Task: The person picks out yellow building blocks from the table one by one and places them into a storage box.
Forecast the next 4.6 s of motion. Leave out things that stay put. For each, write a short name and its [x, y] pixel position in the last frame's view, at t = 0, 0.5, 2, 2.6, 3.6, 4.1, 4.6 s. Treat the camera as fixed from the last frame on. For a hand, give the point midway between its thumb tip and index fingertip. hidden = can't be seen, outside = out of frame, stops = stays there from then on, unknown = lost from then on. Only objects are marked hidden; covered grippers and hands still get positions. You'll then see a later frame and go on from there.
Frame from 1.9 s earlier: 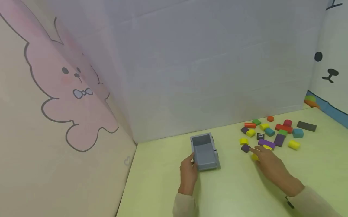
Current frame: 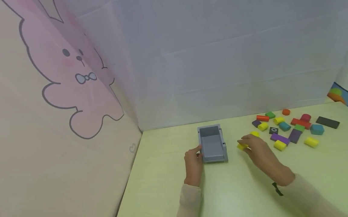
yellow cube block: [242, 146] [232, 143] [209, 151] stops
right hand: [240, 148] [230, 144] [207, 152] [206, 152] [205, 153] [207, 150] [215, 142]

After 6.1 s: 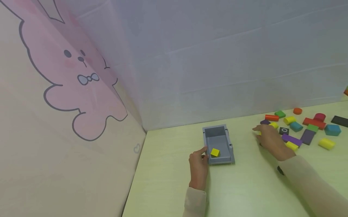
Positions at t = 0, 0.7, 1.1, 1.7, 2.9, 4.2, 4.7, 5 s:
short yellow cylinder block: [259, 133] [259, 135] [258, 134] [247, 132] [219, 134] [212, 144] [211, 146] hidden
right hand: [255, 133] [260, 137] [257, 134] [245, 133] [219, 138] [210, 144] stops

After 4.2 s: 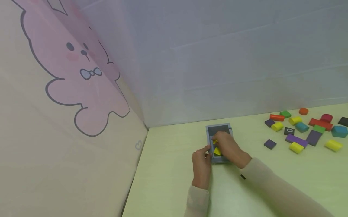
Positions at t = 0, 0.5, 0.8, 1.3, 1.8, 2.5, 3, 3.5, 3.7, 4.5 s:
right hand: [214, 142] [214, 146] [214, 144] [214, 145] [213, 146] [213, 140] [222, 137] [234, 135] [239, 135] [267, 137]

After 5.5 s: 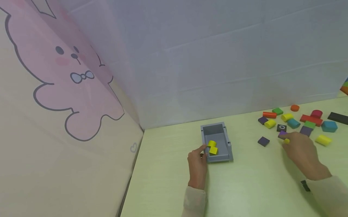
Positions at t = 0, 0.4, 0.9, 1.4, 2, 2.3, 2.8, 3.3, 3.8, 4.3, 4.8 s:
yellow cylinder block: [287, 142] [286, 142] [286, 143] [282, 141] [270, 139] [264, 138] [255, 137] [248, 136] [241, 137] [236, 137] [229, 137]
right hand: [284, 143] [287, 145] [288, 144] [282, 142] [268, 140] [261, 139] [253, 138] [246, 138] [239, 139] [234, 138] [228, 139]

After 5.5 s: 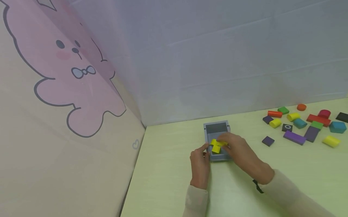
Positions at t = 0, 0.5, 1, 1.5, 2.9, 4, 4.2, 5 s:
right hand: [220, 145] [219, 147] [221, 150] [221, 150] [218, 150] [228, 135] [239, 130] [265, 124]

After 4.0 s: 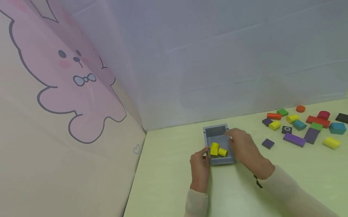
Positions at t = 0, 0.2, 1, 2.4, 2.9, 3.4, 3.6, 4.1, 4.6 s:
yellow cylinder block: [275, 125] [275, 125] hidden [272, 126] [272, 127] [271, 128] [269, 128] [261, 128] [254, 128]
right hand: [228, 138] [238, 133] [264, 126] [275, 126] [275, 125] [274, 127] [271, 127] [260, 128] [252, 130]

